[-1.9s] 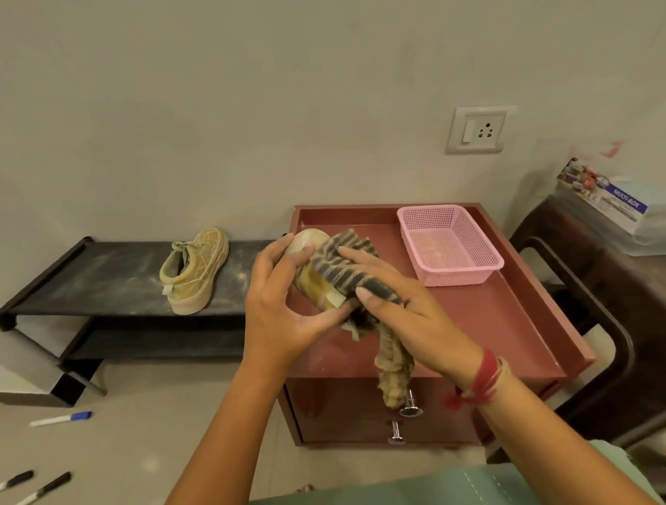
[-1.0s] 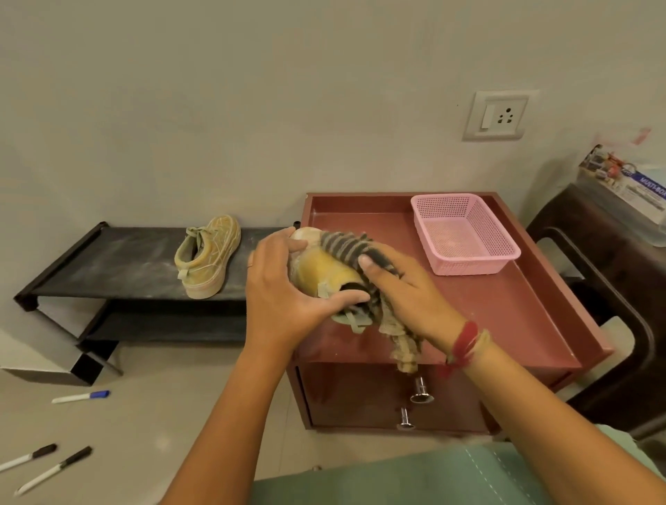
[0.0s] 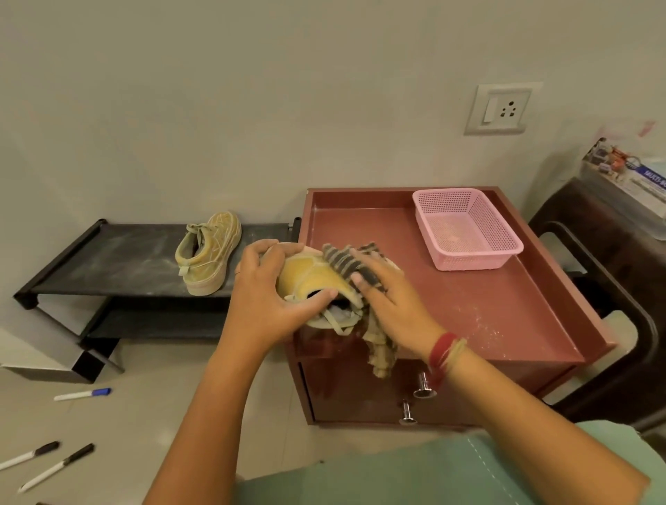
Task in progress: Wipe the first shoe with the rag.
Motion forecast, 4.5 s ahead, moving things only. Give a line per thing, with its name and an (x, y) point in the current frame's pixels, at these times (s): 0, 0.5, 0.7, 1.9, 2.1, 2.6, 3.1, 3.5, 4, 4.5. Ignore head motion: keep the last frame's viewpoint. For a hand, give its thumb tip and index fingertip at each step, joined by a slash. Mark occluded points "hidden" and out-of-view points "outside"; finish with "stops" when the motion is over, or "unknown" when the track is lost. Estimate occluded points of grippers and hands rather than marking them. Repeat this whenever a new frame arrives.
yellow sneaker: (328, 283) (328, 287) (330, 285) (329, 289) (330, 285) (330, 286) (332, 286) (340, 289) (338, 291) (336, 285)
striped rag: (364, 289) (366, 292) (359, 293) (357, 291) (344, 293) (338, 295) (389, 292) (378, 288) (374, 294) (349, 291)
left hand: (333, 293)/(307, 246) (344, 300)/(313, 252) (349, 300)/(319, 252) (341, 311)/(306, 256) (334, 309)/(309, 256) (330, 309)/(311, 259) (338, 311)/(307, 258) (356, 322)/(321, 258) (358, 325)/(321, 262) (341, 306)/(319, 263)
right hand: (350, 271)/(339, 245) (348, 273)/(332, 258) (349, 289)/(333, 260) (341, 285)/(337, 257) (330, 297)/(317, 272) (317, 307)/(303, 283) (375, 259)/(369, 253) (359, 269)/(358, 252) (354, 271)/(352, 255) (341, 300)/(328, 272)

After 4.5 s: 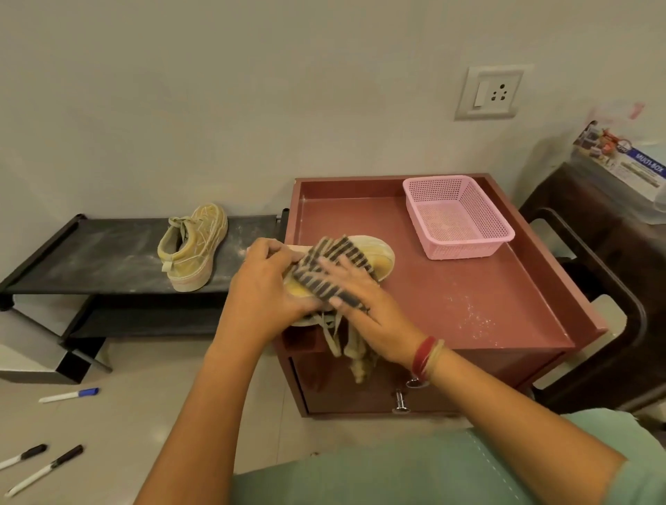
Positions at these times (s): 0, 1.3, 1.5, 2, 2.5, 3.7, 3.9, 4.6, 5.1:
yellow sneaker: (325, 277) (319, 277) (319, 276) (317, 273) (316, 271) (330, 264) (330, 265) (322, 267) (316, 266)
striped rag: (338, 283) (367, 271) (367, 278) (374, 281) (349, 275) (391, 284) (390, 285) (346, 263) (375, 273)
left hand: (330, 299)/(307, 255) (338, 301)/(308, 255) (338, 296)/(307, 251) (333, 295)/(305, 247) (337, 288)/(307, 244) (329, 279)/(326, 251) (328, 279)/(325, 251) (328, 282)/(288, 231) (311, 287)/(274, 232)
right hand: (330, 292)/(316, 264) (347, 260)/(343, 242) (351, 262)/(355, 234) (364, 266)/(362, 243) (331, 265)/(328, 244) (376, 257)/(376, 240) (376, 254)/(377, 235) (331, 251)/(320, 231) (362, 259)/(364, 234)

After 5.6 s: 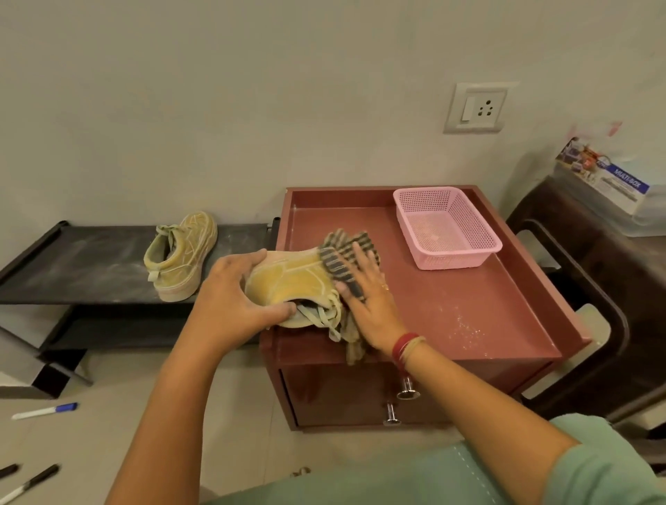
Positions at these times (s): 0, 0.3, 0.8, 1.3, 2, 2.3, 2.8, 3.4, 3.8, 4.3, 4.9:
yellow sneaker: (299, 283) (302, 279) (296, 278) (305, 271) (295, 274) (296, 275) (292, 276) (315, 262) (301, 272) (301, 251) (341, 254)
striped rag: (350, 279) (357, 274) (324, 268) (309, 277) (362, 284) (367, 285) (361, 284) (409, 270) (406, 273) (416, 233) (377, 241)
left hand: (296, 305)/(265, 244) (302, 301)/(266, 244) (307, 305)/(271, 234) (310, 306)/(269, 230) (284, 280)/(251, 252) (281, 282)/(250, 251) (283, 281)/(251, 250) (307, 272)/(252, 220) (284, 239)/(235, 234) (330, 269)/(264, 170) (382, 281)/(336, 183)
right hand: (335, 280)/(333, 250) (338, 265)/(339, 236) (309, 250)/(307, 227) (299, 297)/(287, 266) (351, 251)/(352, 237) (366, 252)/(363, 246) (356, 254)/(354, 248) (421, 228)/(408, 225) (418, 233)/(403, 232) (435, 190)/(419, 182) (368, 224)/(352, 190)

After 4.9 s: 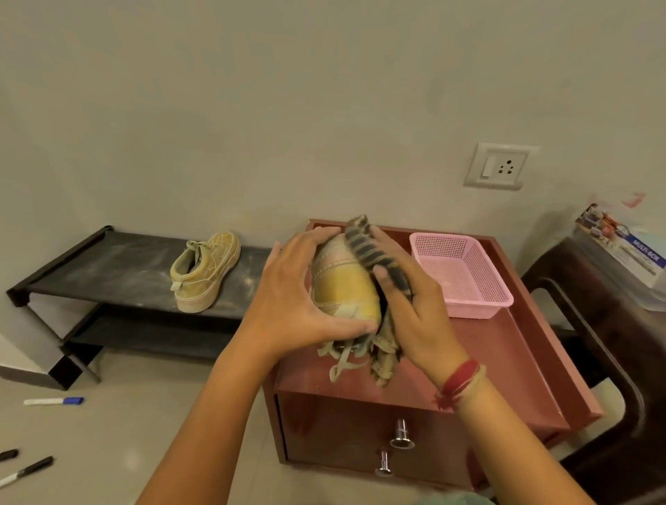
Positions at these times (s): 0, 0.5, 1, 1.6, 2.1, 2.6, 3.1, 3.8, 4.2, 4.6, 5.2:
yellow sneaker: (343, 292) (330, 298) (310, 300) (276, 307) (267, 314) (291, 324) (297, 328) (303, 326) (303, 320) (305, 320) (312, 315)
striped rag: (379, 283) (368, 292) (348, 293) (314, 301) (314, 318) (343, 323) (340, 316) (354, 327) (357, 324) (350, 317) (376, 332)
left hand: (377, 322)/(347, 227) (357, 327)/(328, 232) (335, 327)/(305, 234) (286, 339)/(258, 250) (273, 350)/(251, 263) (282, 362)/(264, 273) (287, 368)/(276, 286) (285, 364)/(277, 284) (284, 355)/(274, 274) (301, 353)/(280, 276) (306, 350)/(291, 272)
right hand: (372, 267)/(362, 235) (357, 275)/(344, 250) (336, 274)/(323, 246) (303, 270)/(293, 246) (300, 291)/(290, 274) (326, 296)/(322, 285) (311, 307)/(310, 287) (337, 301)/(341, 279) (338, 293)/(340, 275) (334, 299)/(337, 274) (365, 291)/(369, 276)

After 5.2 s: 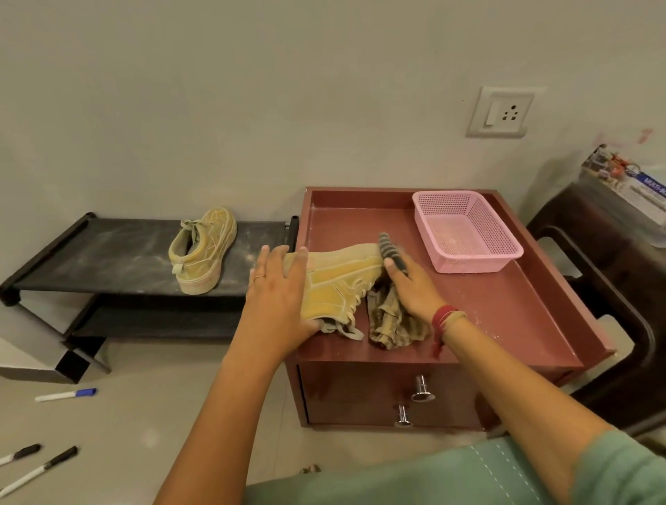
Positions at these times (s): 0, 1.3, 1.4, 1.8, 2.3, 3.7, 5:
striped rag: (392, 294) (394, 302) (396, 303) (397, 297) (395, 277) (393, 289) (378, 279)
left hand: (326, 318)/(302, 241) (320, 316)/(292, 239) (317, 320)/(292, 241) (311, 324)/(296, 241) (321, 315)/(264, 219) (327, 310)/(290, 223) (325, 291)/(287, 235)
right hand: (379, 254)/(379, 239) (386, 267)/(388, 246) (391, 266)/(388, 252) (395, 258)/(393, 248) (391, 236)/(384, 226) (380, 249)/(378, 249) (363, 261)/(360, 239)

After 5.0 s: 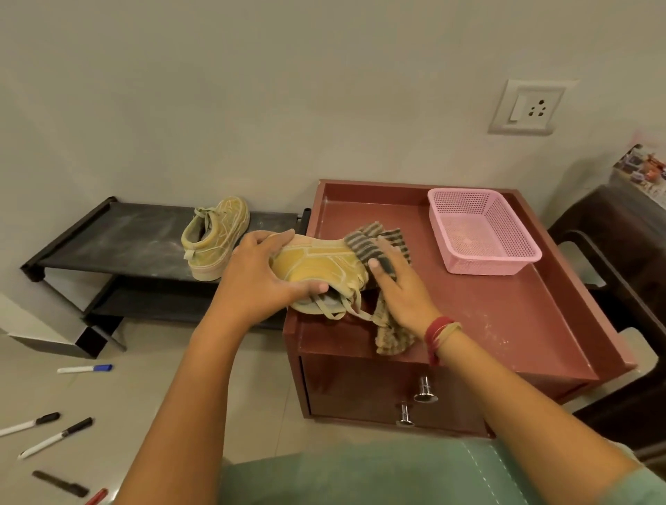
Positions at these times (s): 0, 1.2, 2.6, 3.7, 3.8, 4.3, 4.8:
yellow sneaker: (324, 271) (316, 274) (357, 217) (409, 237) (414, 238) (412, 238) (400, 239)
striped rag: (384, 276) (329, 257) (390, 281) (470, 247) (472, 244) (466, 247) (449, 258)
left hand: (328, 285)/(293, 227) (325, 308)/(278, 237) (318, 211)/(333, 218) (433, 231)/(400, 177) (439, 231)/(400, 178) (442, 234)/(404, 179) (414, 242)/(389, 188)
right hand: (369, 257)/(368, 234) (311, 235)/(304, 212) (394, 238)/(387, 211) (471, 206)/(447, 192) (476, 199)/(453, 190) (468, 203)/(443, 193) (443, 223)/(425, 208)

